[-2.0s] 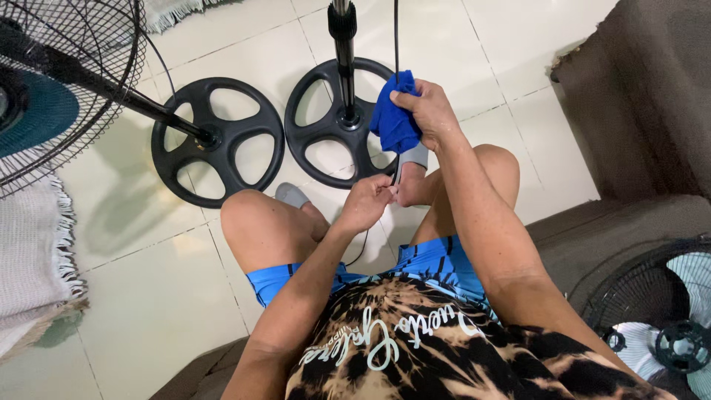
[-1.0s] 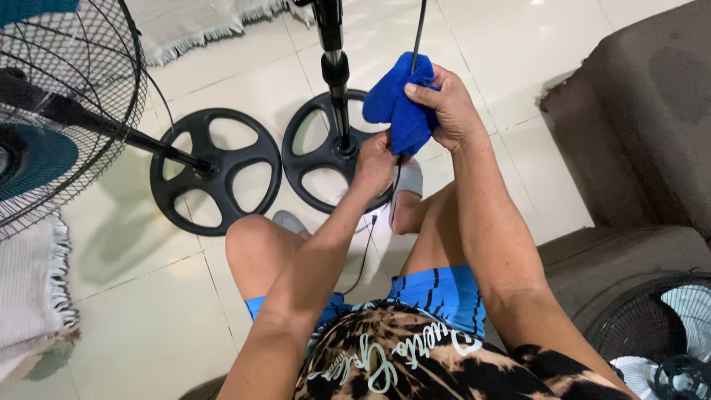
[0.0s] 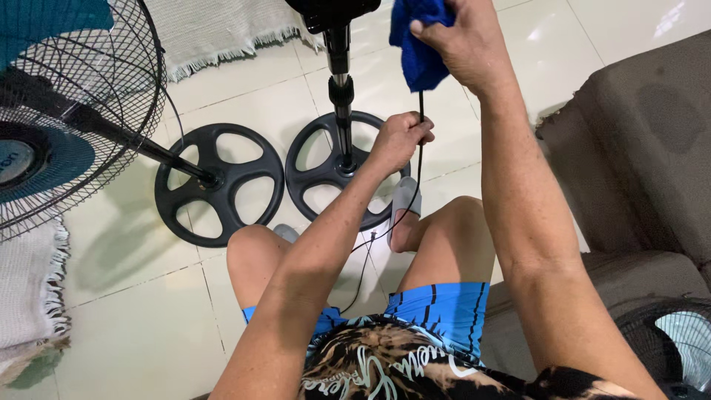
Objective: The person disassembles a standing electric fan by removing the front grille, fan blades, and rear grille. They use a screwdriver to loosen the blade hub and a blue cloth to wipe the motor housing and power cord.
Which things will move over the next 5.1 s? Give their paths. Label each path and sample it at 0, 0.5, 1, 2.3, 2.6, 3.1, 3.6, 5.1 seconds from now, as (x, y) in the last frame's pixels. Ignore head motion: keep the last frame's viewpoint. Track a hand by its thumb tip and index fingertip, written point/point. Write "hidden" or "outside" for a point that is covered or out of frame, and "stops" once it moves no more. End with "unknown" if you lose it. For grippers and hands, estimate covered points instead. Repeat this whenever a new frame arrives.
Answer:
blue cloth: (420, 40) (399, 49) (425, 112) (338, 170) (339, 178) (340, 198) (343, 184) (335, 102)
black power cord: (421, 156) (417, 157) (402, 173) (367, 140) (337, 201) stops
left hand: (428, 123)/(430, 125) (421, 111)/(429, 110) (408, 134)/(412, 116) (337, 176)/(344, 166) (320, 175)/(337, 169) (322, 180)/(335, 170) (340, 195)/(341, 177) (285, 48)/(275, 49)
right hand: (415, 28)/(421, 11) (400, 40)/(411, 26) (429, 110)/(430, 89) (349, 201)/(336, 166) (346, 189)/(340, 166) (344, 187)/(346, 178) (356, 192)/(360, 169) (345, 39)/(344, 16)

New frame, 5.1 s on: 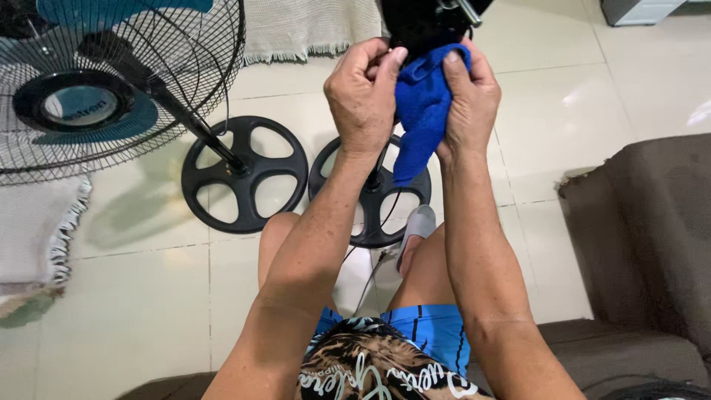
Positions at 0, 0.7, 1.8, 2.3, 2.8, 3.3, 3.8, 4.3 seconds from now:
blue cloth: (422, 109) (424, 113) (416, 125) (414, 121) (413, 121) (413, 119) stops
left hand: (399, 52)/(388, 51) (394, 59)/(383, 56) (385, 72)/(374, 61) (385, 77)/(373, 65) (386, 71)/(376, 61) (385, 64)/(376, 56) (380, 65)/(372, 56) (379, 66)/(372, 60)
right hand: (451, 54)/(451, 34) (463, 53)/(444, 47) (437, 70)/(437, 63) (431, 71)/(435, 64) stops

